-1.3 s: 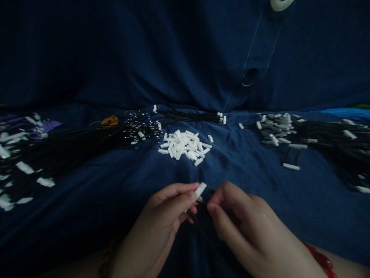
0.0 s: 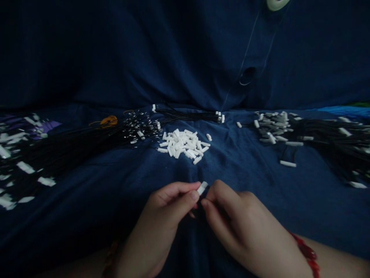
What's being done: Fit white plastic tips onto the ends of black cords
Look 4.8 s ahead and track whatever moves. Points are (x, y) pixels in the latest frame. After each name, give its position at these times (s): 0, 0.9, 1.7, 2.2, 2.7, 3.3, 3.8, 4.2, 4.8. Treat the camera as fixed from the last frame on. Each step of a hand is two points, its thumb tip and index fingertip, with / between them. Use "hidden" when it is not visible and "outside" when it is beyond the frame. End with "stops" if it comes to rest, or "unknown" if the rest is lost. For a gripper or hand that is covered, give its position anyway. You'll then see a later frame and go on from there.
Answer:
black cord set with long white tip: (202, 198) (204, 192) (207, 199) (211, 198) (212, 200) (200, 200) (199, 201) (199, 200) (200, 198)
left hand: (199, 190)/(202, 188) (185, 176)/(188, 171) (187, 177)/(190, 174) (187, 180)/(192, 177) (191, 180)/(195, 179) (192, 183)/(196, 179) (192, 183)/(196, 180) (192, 185)/(195, 181) (195, 188)/(198, 184)
right hand: (209, 203)/(208, 208) (232, 243)/(217, 235) (239, 258)/outside unknown

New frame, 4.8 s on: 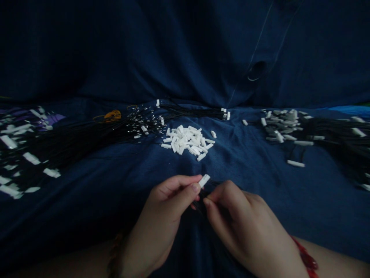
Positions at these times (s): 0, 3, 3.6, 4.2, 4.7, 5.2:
black cord set with long white tip: (204, 195) (214, 186) (211, 196) stops
left hand: (200, 184)/(202, 180) (188, 170)/(191, 165) (196, 182)/(198, 178) (198, 184)/(198, 179) (196, 183)/(199, 181) (195, 181)/(198, 179)

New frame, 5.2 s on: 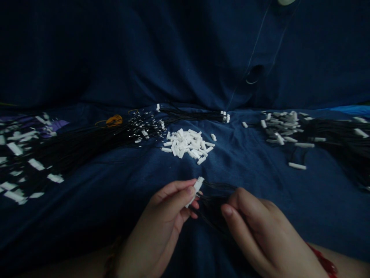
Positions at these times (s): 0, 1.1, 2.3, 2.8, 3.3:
black cord set with long white tip: (210, 201) (211, 204) (209, 200) (217, 204) (289, 203)
left hand: (195, 186)/(198, 183) (197, 190)/(200, 189) (204, 194)/(207, 194) (215, 201)/(217, 199) (184, 150)/(183, 150)
right hand: (226, 208)/(233, 227) (222, 197)/(228, 221) (213, 209)/(213, 226) (230, 209)/(216, 192) unknown

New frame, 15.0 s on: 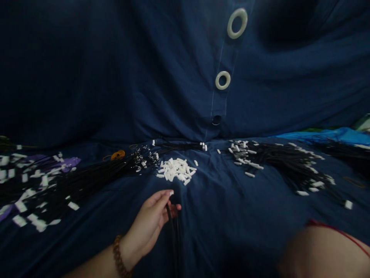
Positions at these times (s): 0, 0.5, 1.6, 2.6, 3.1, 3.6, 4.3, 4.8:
black cord set with small white end: (175, 232) (174, 220) (176, 218) (175, 219) (175, 220) stops
white plastic tip: hidden (188, 176) (179, 188) (176, 189) (176, 188) (175, 191) (176, 192) (175, 194)
left hand: (172, 193)/(175, 192) (173, 195)/(174, 191) (175, 192)/(179, 191) (172, 190)/(172, 191) (175, 189)/(181, 185) (175, 192)/(176, 188) (175, 193)/(179, 189) (173, 190)/(181, 190)
right hand: outside (190, 180)/(187, 176) (181, 188)/(176, 187) (181, 188)/(176, 186) (179, 188)/(175, 187) (179, 190)/(175, 191) (180, 195)/(177, 190) (180, 191)/(182, 194)

